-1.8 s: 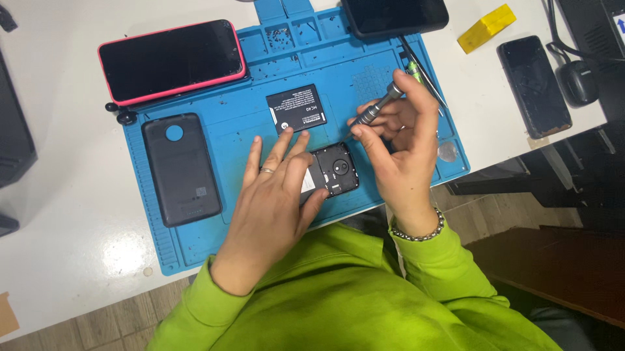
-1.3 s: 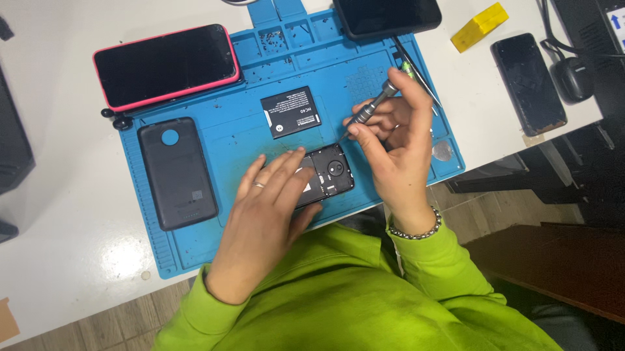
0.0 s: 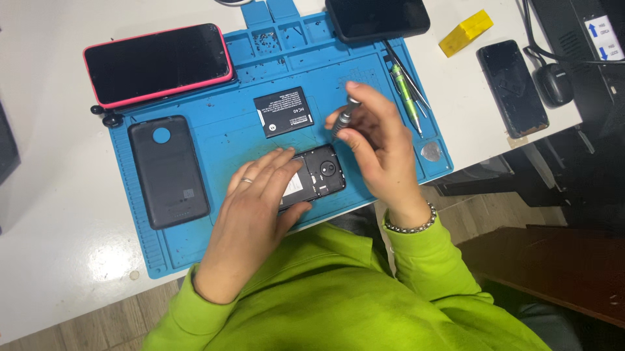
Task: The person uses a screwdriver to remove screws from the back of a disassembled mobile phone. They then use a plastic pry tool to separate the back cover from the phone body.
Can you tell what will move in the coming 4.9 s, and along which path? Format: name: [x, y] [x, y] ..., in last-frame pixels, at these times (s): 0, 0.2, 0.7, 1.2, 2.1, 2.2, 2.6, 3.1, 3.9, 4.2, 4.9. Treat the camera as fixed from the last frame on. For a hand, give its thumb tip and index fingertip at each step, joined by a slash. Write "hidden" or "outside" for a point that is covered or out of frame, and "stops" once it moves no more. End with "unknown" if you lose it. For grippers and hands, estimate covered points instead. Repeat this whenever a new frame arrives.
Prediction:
gray metal precision screwdriver: [344, 118] [339, 119] [413, 109] [372, 115] [342, 122] [341, 123] [333, 126] [345, 123] [346, 113] [344, 117] [350, 118]
right hand: [340, 130]/[349, 87] [328, 140]/[340, 91] [393, 117]/[460, 86] [356, 127]/[396, 85] [338, 137]/[348, 94] [343, 135]/[346, 96] [330, 138]/[333, 105] [349, 132]/[354, 95] [336, 131]/[350, 83] [347, 125]/[352, 82] [342, 133]/[360, 89]

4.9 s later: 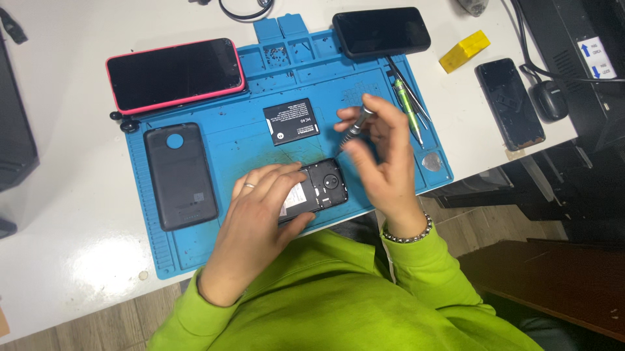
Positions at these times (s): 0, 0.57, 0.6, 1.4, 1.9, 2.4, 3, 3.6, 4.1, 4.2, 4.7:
gray metal precision screwdriver: [354, 129] [352, 130] [352, 128] [345, 131] [350, 132] [349, 132] [354, 129] [355, 130] [335, 136] stops
right hand: [347, 142]/[365, 102] [348, 142]/[357, 108] [343, 143]/[355, 107] [346, 141]/[351, 103] [345, 143]/[357, 108] [356, 140]/[356, 107] [343, 141]/[362, 103] [345, 142]/[368, 103] [329, 144]/[350, 112] [328, 145]/[347, 112] [325, 148]/[342, 115]

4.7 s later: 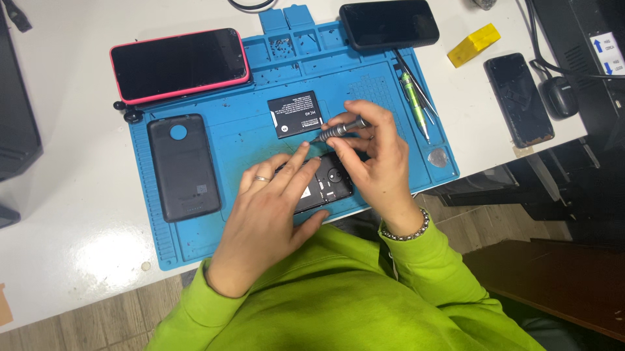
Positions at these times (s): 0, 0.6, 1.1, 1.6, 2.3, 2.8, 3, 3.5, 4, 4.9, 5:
gray metal precision screwdriver: [339, 130] [372, 119] [369, 121] [375, 148] [371, 154] [367, 155] stops
left hand: [326, 213]/[316, 163] [322, 208]/[311, 169] [318, 212]/[305, 187] stops
right hand: [330, 140]/[349, 107] [360, 127]/[399, 86] [356, 131]/[388, 88] [368, 153]/[395, 119] [364, 163]/[380, 130] [351, 173]/[373, 134] [362, 167]/[372, 132] [368, 163]/[370, 126] [353, 175]/[375, 130] [375, 159]/[371, 132] [356, 174]/[370, 130]

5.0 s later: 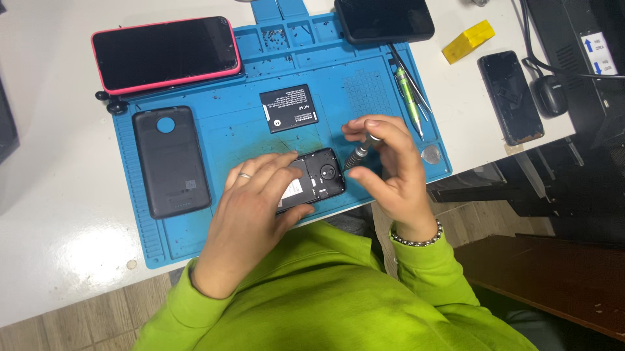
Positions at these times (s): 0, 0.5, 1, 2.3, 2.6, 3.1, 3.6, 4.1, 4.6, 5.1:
right hand: [351, 170]/[366, 126] [370, 158]/[370, 129] [378, 159]/[374, 132] [366, 163]/[384, 128] [363, 165]/[375, 131] [362, 164]/[370, 130] [369, 166]/[374, 140] [340, 179]/[369, 135] [349, 168]/[365, 131] [365, 169]/[369, 142]

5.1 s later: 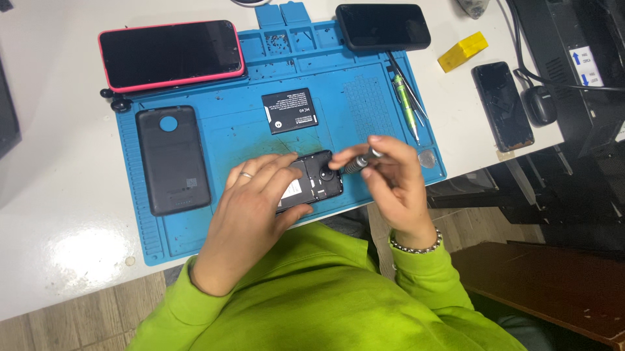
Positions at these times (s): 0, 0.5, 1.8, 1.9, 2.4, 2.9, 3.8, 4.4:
right hand: [365, 169]/[370, 143] [354, 166]/[376, 129] [347, 170]/[370, 137] [352, 169]/[367, 136] [355, 169]/[359, 136] [344, 179]/[365, 137] [347, 168]/[373, 128] [353, 166]/[378, 125]

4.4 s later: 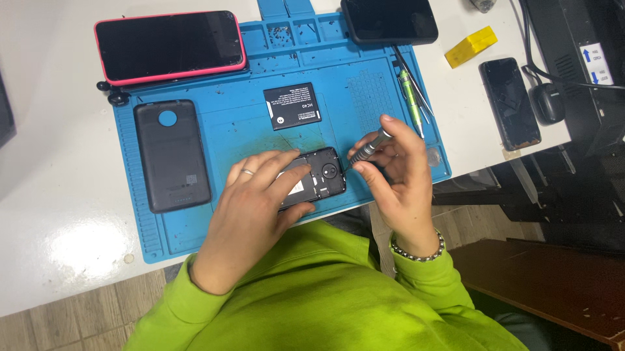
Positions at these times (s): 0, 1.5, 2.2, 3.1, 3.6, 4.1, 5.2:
right hand: [357, 164]/[383, 122] [352, 171]/[377, 129] [378, 171]/[375, 140] [367, 170]/[381, 142] [369, 167]/[381, 138] [363, 171]/[380, 136] [363, 162]/[387, 124]

